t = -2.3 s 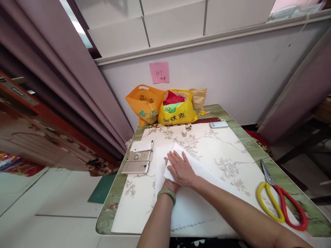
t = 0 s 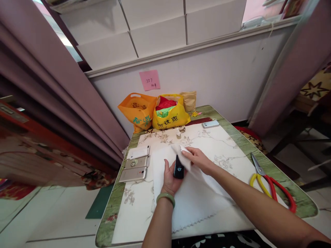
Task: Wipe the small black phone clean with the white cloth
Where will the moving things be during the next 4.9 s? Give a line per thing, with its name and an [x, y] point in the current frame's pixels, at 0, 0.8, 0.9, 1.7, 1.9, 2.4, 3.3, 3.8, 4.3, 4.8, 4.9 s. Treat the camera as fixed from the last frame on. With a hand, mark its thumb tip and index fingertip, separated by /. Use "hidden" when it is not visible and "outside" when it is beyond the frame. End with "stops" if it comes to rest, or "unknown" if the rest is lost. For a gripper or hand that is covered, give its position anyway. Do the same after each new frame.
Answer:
small black phone: [179, 167] [178, 174] [178, 174] [178, 173] [179, 172] [176, 175] [179, 170] stops
left hand: [168, 159]/[181, 156] [164, 160]/[177, 155] [164, 160]/[177, 155] [165, 160]/[180, 155] [165, 159]/[180, 154] [165, 160]/[179, 156] [172, 160]/[180, 156] [180, 164]/[178, 157] stops
right hand: [185, 151]/[182, 153] [177, 162]/[175, 150] [175, 167]/[173, 155] [173, 167]/[170, 157] [178, 159]/[176, 149] [173, 166]/[171, 155] [180, 162]/[178, 151] [207, 163]/[209, 164] [218, 162]/[218, 168] [209, 164]/[209, 168] [213, 161]/[214, 166]

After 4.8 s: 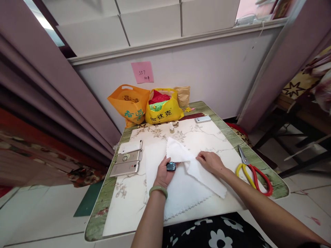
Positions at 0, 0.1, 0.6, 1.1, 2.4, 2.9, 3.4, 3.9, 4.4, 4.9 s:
small black phone: [171, 165] [171, 165] [170, 165] [171, 166] [171, 161] [175, 159] [176, 158] [176, 161] [177, 162] [177, 154]
left hand: [171, 157]/[170, 151] [171, 157]/[170, 151] [170, 158]/[169, 150] [172, 160]/[170, 151] [166, 153]/[171, 152] [177, 159]/[175, 160] [177, 158]/[176, 161] [179, 161]/[177, 161] [180, 161]/[178, 162] [178, 150]/[178, 155]
right hand: [199, 157]/[200, 160] [203, 153]/[204, 158] [201, 168]/[203, 168] [202, 150]/[201, 149] [171, 152]/[172, 150] [178, 143]/[177, 149] [176, 145]/[178, 148] [175, 147]/[177, 150] [173, 149]/[177, 150] [177, 145]/[178, 147]

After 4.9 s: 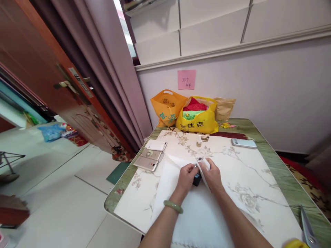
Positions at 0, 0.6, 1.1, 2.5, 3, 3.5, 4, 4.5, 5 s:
small black phone: [198, 173] [196, 171] [199, 175] [188, 164] [189, 166] [195, 170] [200, 174] [194, 166] [198, 168]
left hand: [200, 169]/[198, 174] [192, 167]/[193, 169] [198, 169]/[196, 173] [189, 164]/[187, 163] [185, 163]/[183, 161] [190, 165]/[191, 171] [202, 173]/[203, 175] [192, 166]/[194, 169] [198, 169]/[197, 173]
right hand: [201, 162]/[202, 164] [200, 163]/[202, 170] [203, 161]/[203, 169] [195, 166]/[198, 168] [193, 168]/[196, 166] [208, 160]/[207, 168] [217, 160]/[209, 163] [204, 161]/[204, 168] [199, 164]/[200, 164]

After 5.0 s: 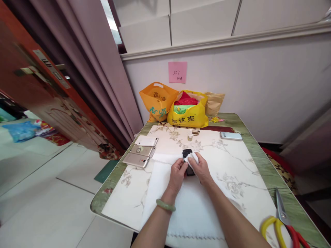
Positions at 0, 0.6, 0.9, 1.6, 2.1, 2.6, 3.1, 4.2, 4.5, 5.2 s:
small black phone: [188, 162] [190, 166] [191, 169] [191, 171] [187, 162] [179, 158] [189, 164] [189, 170] [188, 167] [177, 160]
left hand: [188, 163]/[187, 166] [190, 165]/[187, 170] [191, 167]/[190, 171] [192, 167]/[191, 170] [186, 162]/[186, 165] [180, 160]/[180, 161] [189, 166]/[187, 168] [191, 167]/[189, 167] [187, 163]/[187, 166] [178, 160]/[179, 161]
right hand: [190, 158]/[190, 158] [191, 157]/[192, 160] [190, 157]/[192, 160] [191, 156]/[193, 162] [190, 157]/[192, 163] [187, 160]/[190, 167] [194, 155]/[192, 160] [192, 157]/[190, 161] stops

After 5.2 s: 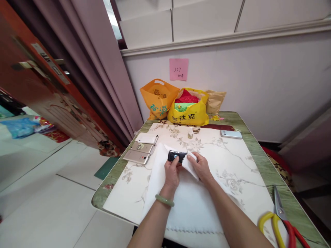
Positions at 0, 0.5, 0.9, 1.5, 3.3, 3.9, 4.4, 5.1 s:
small black phone: [178, 157] [180, 158] [182, 159] [180, 160] [190, 163] [192, 170] [191, 164] [177, 155]
left hand: [179, 157]/[179, 158] [181, 158]/[181, 158] [184, 159]/[183, 159] [179, 157]/[182, 158] [191, 163]/[187, 169] [193, 166]/[191, 170] [192, 163]/[189, 168] [183, 158]/[182, 161]

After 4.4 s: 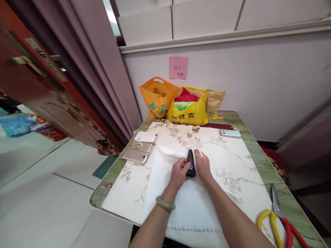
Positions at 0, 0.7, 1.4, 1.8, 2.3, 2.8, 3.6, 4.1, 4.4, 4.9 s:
small black phone: [190, 163] [177, 154] [182, 160] [181, 160] [180, 156] [181, 161] [182, 159] [181, 157] [182, 160] [193, 167]
left hand: [191, 162]/[189, 167] [182, 157]/[181, 160] [181, 157]/[181, 160] [180, 156]/[181, 160] [176, 156]/[178, 158] [184, 160]/[183, 159] [177, 156]/[178, 158] [176, 156]/[178, 157] [180, 157]/[181, 159] [195, 169]/[193, 172]
right hand: [195, 151]/[193, 156] [188, 156]/[189, 161] [193, 152]/[192, 158] [190, 154]/[190, 157] [203, 149]/[197, 153] [188, 155]/[190, 154] [189, 154]/[190, 157] [191, 153]/[191, 157] [192, 152]/[192, 157] [202, 148]/[199, 153]

